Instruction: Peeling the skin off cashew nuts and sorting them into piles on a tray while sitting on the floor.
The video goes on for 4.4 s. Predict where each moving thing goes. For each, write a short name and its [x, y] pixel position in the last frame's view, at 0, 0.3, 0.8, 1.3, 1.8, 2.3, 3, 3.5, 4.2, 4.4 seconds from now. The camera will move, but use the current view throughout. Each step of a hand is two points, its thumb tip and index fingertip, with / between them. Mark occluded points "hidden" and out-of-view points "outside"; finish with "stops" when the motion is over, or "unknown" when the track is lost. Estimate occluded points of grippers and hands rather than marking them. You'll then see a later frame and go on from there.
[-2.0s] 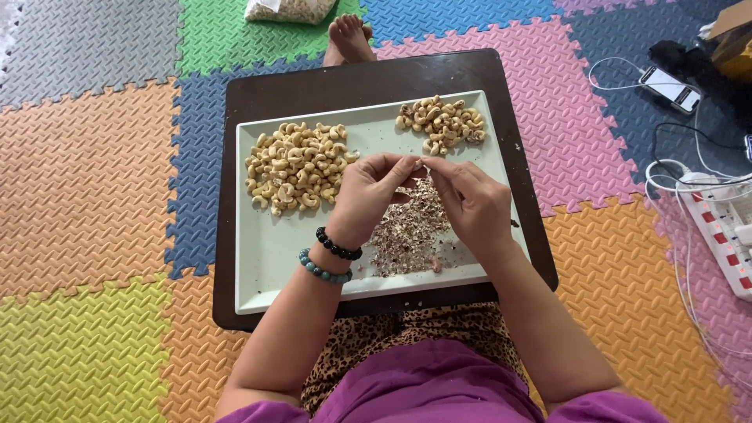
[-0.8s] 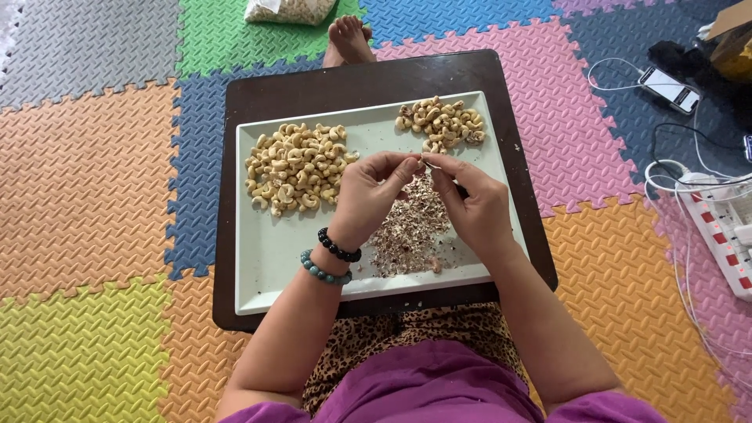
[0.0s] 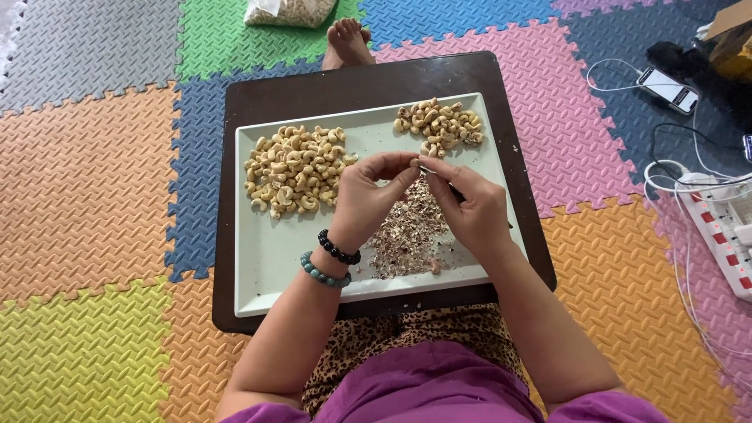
small black-handled peeling knife: [455, 192] [458, 192] [462, 187] [459, 191] [465, 184] [457, 193] [491, 170] [477, 170] [458, 170] [454, 181]
cashew nut: hidden hidden hidden hidden hidden hidden hidden hidden [433, 158] [420, 169]
left hand: [419, 170]/[415, 159] [420, 170]/[416, 159] [417, 169]/[415, 156] [419, 171]/[418, 152] [421, 172]/[414, 150] [418, 174]/[414, 152] [405, 169]/[407, 152] [356, 161]/[359, 144] [409, 173]/[412, 157] [414, 173]/[418, 163]
right hand: [428, 173]/[422, 155] [434, 170]/[425, 156] [434, 168]/[427, 154] [433, 171]/[425, 155] [443, 164]/[433, 149] [426, 174]/[421, 155] [479, 150]/[482, 118] [451, 171]/[444, 120] [434, 166]/[447, 131] [425, 172]/[440, 133]

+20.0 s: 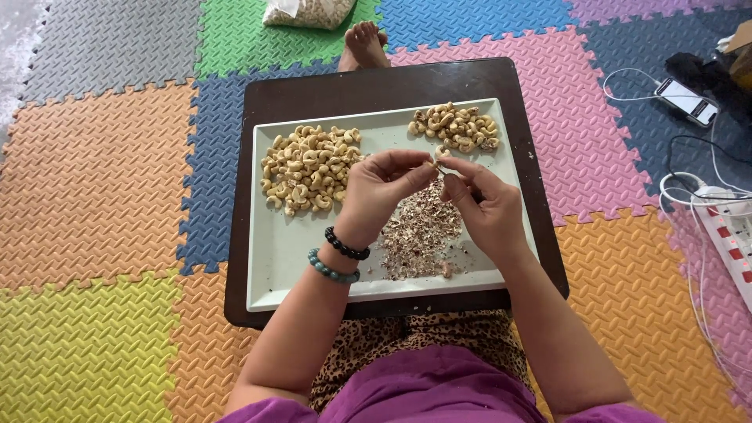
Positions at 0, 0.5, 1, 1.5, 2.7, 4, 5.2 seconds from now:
small black-handled peeling knife: [472, 190] [473, 189] [474, 194] [483, 175] [501, 172] hidden [515, 185]
cashew nut: [432, 166] [435, 168] [433, 164] [412, 153] hidden hidden hidden
left hand: [430, 171]/[426, 157] [436, 180]/[427, 164] [435, 174]/[426, 160] [410, 160]/[409, 145] [430, 186]/[435, 184] [423, 181]/[428, 170] [420, 182]/[425, 174]
right hand: [445, 178]/[440, 160] [446, 176]/[441, 157] [449, 176]/[440, 162] [463, 165]/[474, 135] [484, 160]/[512, 120] [485, 244]/[466, 197] [497, 167]/[497, 138]

